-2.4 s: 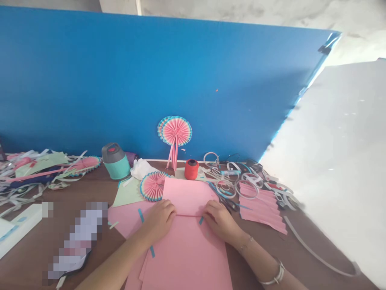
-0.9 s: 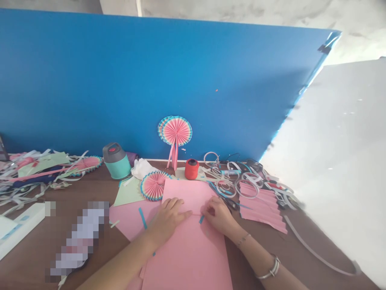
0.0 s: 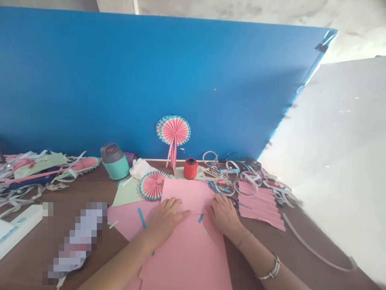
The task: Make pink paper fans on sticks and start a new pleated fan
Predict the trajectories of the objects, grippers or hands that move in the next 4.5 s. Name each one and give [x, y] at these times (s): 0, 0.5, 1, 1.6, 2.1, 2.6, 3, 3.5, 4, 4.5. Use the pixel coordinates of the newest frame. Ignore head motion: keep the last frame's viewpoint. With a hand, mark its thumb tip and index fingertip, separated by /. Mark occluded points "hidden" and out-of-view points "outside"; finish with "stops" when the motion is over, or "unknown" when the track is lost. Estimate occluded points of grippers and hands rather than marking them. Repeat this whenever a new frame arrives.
left hand: [173, 217]/[190, 212] [176, 216]/[192, 211] [167, 220]/[177, 219] [165, 229]/[171, 223] [154, 221]/[158, 220] [173, 213]/[175, 218] [174, 212]/[175, 217] [174, 210]/[176, 215] [171, 210]/[174, 214] [171, 209]/[178, 210]
right hand: [212, 205]/[212, 208] [202, 219]/[199, 220] [213, 222]/[209, 225] [214, 224]/[208, 225] [212, 221]/[209, 223] [211, 213]/[210, 219] [209, 213]/[207, 216] [209, 208]/[208, 215] [209, 207]/[211, 213] [209, 206]/[209, 210]

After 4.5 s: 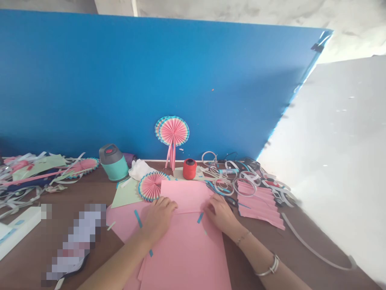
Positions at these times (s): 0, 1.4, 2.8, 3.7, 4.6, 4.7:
left hand: [171, 210]/[177, 211] [165, 225]/[171, 222] [171, 212]/[175, 218] [170, 210]/[181, 206] [170, 222]/[184, 210] [171, 222]/[184, 210]
right hand: [208, 207]/[209, 210] [207, 222]/[202, 221] [208, 212]/[206, 216] [207, 209]/[199, 206] [199, 217]/[191, 211] [199, 217]/[192, 212]

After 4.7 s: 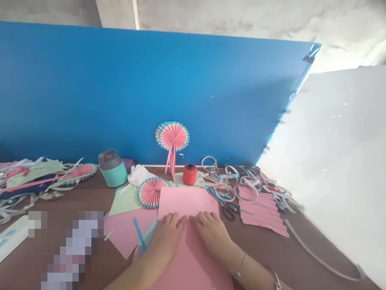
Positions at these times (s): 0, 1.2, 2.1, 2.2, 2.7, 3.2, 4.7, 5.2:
left hand: [171, 231]/[185, 218] [170, 218]/[175, 221] [172, 214]/[175, 221] [172, 214]/[175, 220] [172, 227]/[181, 222] [174, 229]/[184, 219] [158, 212]/[168, 193] [169, 215]/[172, 218]
right hand: [201, 225]/[193, 219] [212, 218]/[209, 222] [210, 214]/[205, 216] [210, 213]/[206, 215] [206, 218]/[201, 215] [202, 224]/[193, 215] [211, 218]/[208, 222] [210, 217]/[208, 220]

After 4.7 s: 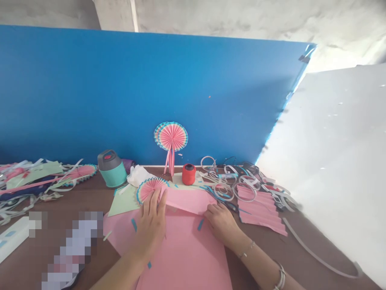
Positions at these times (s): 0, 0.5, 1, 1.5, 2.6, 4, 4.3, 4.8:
small folded pink paper sheet: [188, 201] [186, 203] [185, 202] [186, 202] [185, 202] [192, 214] [202, 236] [210, 240]
black-handled scissors: [228, 207] [228, 207] [228, 207] [228, 207] [228, 207] [228, 207] [225, 207] [235, 212]
left hand: [157, 212]/[167, 193] [168, 215]/[171, 218] [169, 214]/[172, 219] [168, 211]/[171, 217] [152, 224]/[159, 227] [179, 220]/[177, 223] [187, 240]/[185, 250] [190, 242]/[191, 240]
right hand: [210, 218]/[207, 221] [209, 216]/[207, 220] [208, 213]/[206, 218] [208, 210]/[206, 214] [215, 218]/[209, 220] [229, 203]/[223, 202] [231, 211]/[226, 208] [239, 222]/[231, 216]

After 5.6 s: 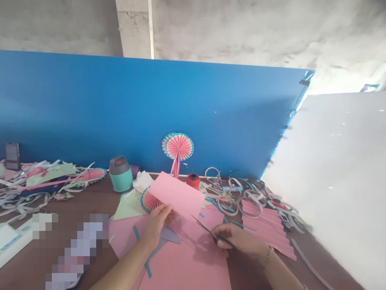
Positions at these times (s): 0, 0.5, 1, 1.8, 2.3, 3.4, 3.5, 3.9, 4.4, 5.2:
small folded pink paper sheet: [177, 196] [180, 198] [180, 199] [180, 199] [180, 199] [179, 198] [180, 198] [181, 200] [181, 201] [185, 204]
black-handled scissors: [214, 235] [211, 235] [212, 236] [211, 236] [211, 236] [211, 236] [210, 236] [209, 236] [208, 236] [206, 237]
left hand: [174, 205]/[175, 210] [177, 207]/[177, 212] [177, 207]/[177, 212] [177, 207]/[176, 213] [177, 208]/[177, 213] [176, 207]/[177, 213] [176, 208]/[177, 213] [178, 209]/[178, 215] [178, 209]/[178, 215] [182, 213]/[182, 221]
right hand: [219, 246]/[214, 245] [214, 245]/[211, 245] [214, 246]/[210, 245] [214, 247]/[210, 245] [213, 247]/[209, 244] [212, 248]/[209, 245] [212, 249]/[208, 244] [211, 250]/[207, 243] [209, 250]/[205, 244] [207, 251]/[202, 244]

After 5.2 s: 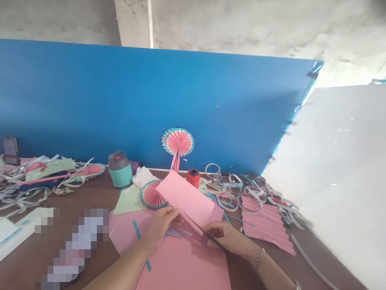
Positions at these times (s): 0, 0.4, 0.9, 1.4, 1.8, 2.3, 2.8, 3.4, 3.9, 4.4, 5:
small folded pink paper sheet: [185, 200] [184, 200] [183, 200] [182, 200] [182, 199] [183, 201] [183, 201] [188, 203] [189, 204] [190, 206] [191, 208]

